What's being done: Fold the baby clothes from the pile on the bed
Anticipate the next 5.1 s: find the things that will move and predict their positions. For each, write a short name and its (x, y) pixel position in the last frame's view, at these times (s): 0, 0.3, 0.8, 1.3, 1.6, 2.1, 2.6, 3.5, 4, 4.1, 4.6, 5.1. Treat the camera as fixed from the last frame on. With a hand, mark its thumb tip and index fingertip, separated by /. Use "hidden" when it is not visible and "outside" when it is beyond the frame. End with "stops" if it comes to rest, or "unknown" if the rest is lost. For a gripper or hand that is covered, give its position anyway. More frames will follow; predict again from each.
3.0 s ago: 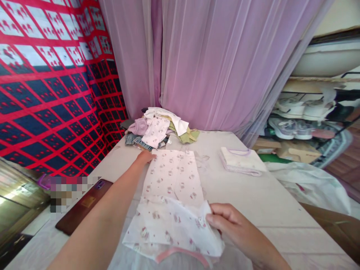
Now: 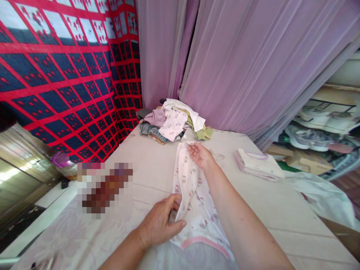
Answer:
left hand: (183, 223)/(184, 204) (179, 216)/(185, 199) (177, 215)/(185, 201) (178, 216)/(186, 204) (180, 219)/(189, 209) (181, 217)/(188, 207) (181, 217)/(189, 211) (181, 212)/(185, 196) (183, 218)/(188, 203) (182, 219)/(189, 204) (180, 219)/(190, 210) (180, 219)/(190, 206)
right hand: (194, 144)/(193, 145) (187, 151)/(187, 150) (192, 151)/(192, 153) (192, 153)/(193, 150) (191, 153)/(191, 150) (182, 151)/(182, 150) (182, 150)/(181, 148) (178, 164)/(177, 157) (175, 157)/(177, 151) (175, 157)/(176, 151) (184, 173)/(182, 164) (181, 181)/(179, 169)

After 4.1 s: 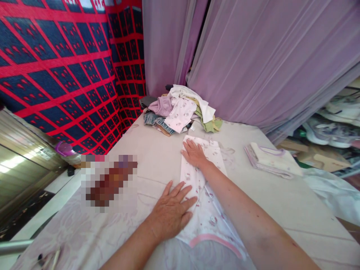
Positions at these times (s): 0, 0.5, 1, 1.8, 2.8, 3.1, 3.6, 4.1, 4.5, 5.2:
white printed baby shirt with pink collar: (204, 188) (207, 190) (204, 189) (205, 189) (213, 189) (212, 189) (207, 188) (201, 183) (197, 183) (203, 193)
left hand: (191, 214)/(198, 200) (188, 215)/(199, 206) (188, 214)/(198, 201) (189, 212)/(194, 203) (204, 249)/(203, 218) (199, 224)/(195, 204) (197, 175)/(194, 160) (189, 148)/(189, 144) (189, 140)/(185, 140) (188, 153)/(189, 151)
right hand: (182, 149)/(183, 143) (192, 167)/(189, 157) (189, 175)/(187, 162) (209, 191)/(205, 176) (226, 230)/(218, 207) (229, 231)/(219, 208) (226, 193)/(218, 176) (224, 155)/(219, 152) unknown

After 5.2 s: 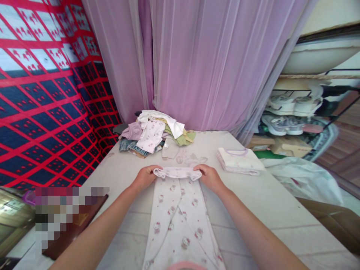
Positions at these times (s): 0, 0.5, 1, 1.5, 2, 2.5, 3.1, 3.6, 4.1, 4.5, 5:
white printed baby shirt with pink collar: (179, 214) (181, 219) (181, 219) (181, 220) (180, 198) (181, 197) (181, 195) (180, 196) (181, 188) (179, 171) (179, 170)
left hand: (160, 174)/(163, 172) (156, 189)/(163, 184) (155, 191)/(162, 186) (157, 177)/(157, 173) (165, 159)/(161, 161) (162, 160)/(161, 160) (162, 165)/(164, 159) (150, 217)/(159, 211) (155, 201)/(161, 200) unknown
right hand: (198, 174)/(193, 172) (202, 185)/(194, 183) (203, 189)/(194, 189) (194, 176)/(193, 171) (195, 162)/(193, 159) (196, 161)/(194, 157) (190, 169)/(187, 163) (214, 215)/(199, 208) (206, 202)/(199, 201) (197, 160)/(195, 159) (197, 166)/(198, 159)

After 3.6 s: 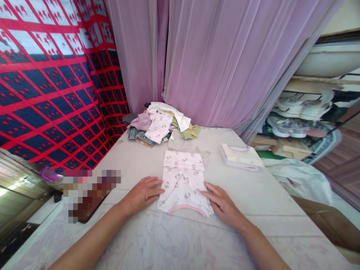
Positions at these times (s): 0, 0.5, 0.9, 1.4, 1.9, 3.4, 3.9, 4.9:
white printed baby shirt with pink collar: (184, 181) (186, 174) (183, 161) (183, 160) (183, 159) (186, 180) stops
left hand: (157, 196)/(165, 193) (163, 183)/(167, 183) unknown
right hand: (213, 200)/(200, 193) (208, 188)/(201, 187) (201, 153)/(198, 152) (200, 158)/(201, 152) (185, 162)/(187, 154) (192, 176)/(195, 167) (194, 181)/(194, 171) (224, 208)/(219, 199)

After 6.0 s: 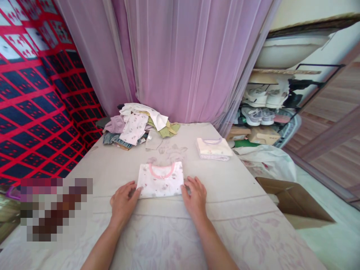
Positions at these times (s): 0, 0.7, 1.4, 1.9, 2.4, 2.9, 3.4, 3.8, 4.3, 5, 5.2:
white printed baby shirt with pink collar: (161, 181) (161, 181) (161, 181) (161, 181) (161, 181) (163, 180) (196, 139) (217, 142) (214, 142) (215, 139) (196, 142)
left hand: (137, 189)/(137, 188) (137, 187)/(138, 192) (149, 184)/(149, 174) (141, 182)/(138, 178) (145, 177)/(143, 174) (155, 171)/(152, 167) (196, 129)/(194, 125) (209, 135)/(207, 136) (204, 138)/(201, 139) (202, 135)/(202, 134) (184, 140)/(186, 140)
right hand: (183, 186)/(182, 186) (184, 185)/(182, 182) (183, 180)/(185, 179) (180, 180)/(183, 181) (180, 182)/(183, 186) (207, 181)/(203, 181) (218, 178)/(213, 178) (214, 177)/(208, 178) stops

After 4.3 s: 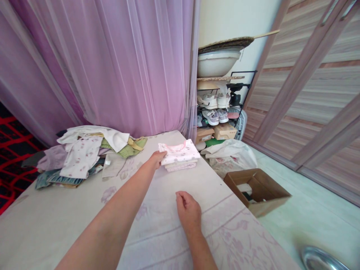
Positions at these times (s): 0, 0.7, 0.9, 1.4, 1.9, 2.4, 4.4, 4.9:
white printed baby shirt with pink collar: (179, 152) (178, 149) (158, 157) (140, 181) (138, 183) (138, 181) (145, 169) (146, 170)
left hand: (168, 149)/(167, 151) (165, 148)/(166, 147) (145, 158)/(149, 157) (129, 175)/(128, 166) (161, 185)/(160, 172) (145, 194)/(154, 186) (134, 169)/(133, 166) (134, 170)/(129, 163)

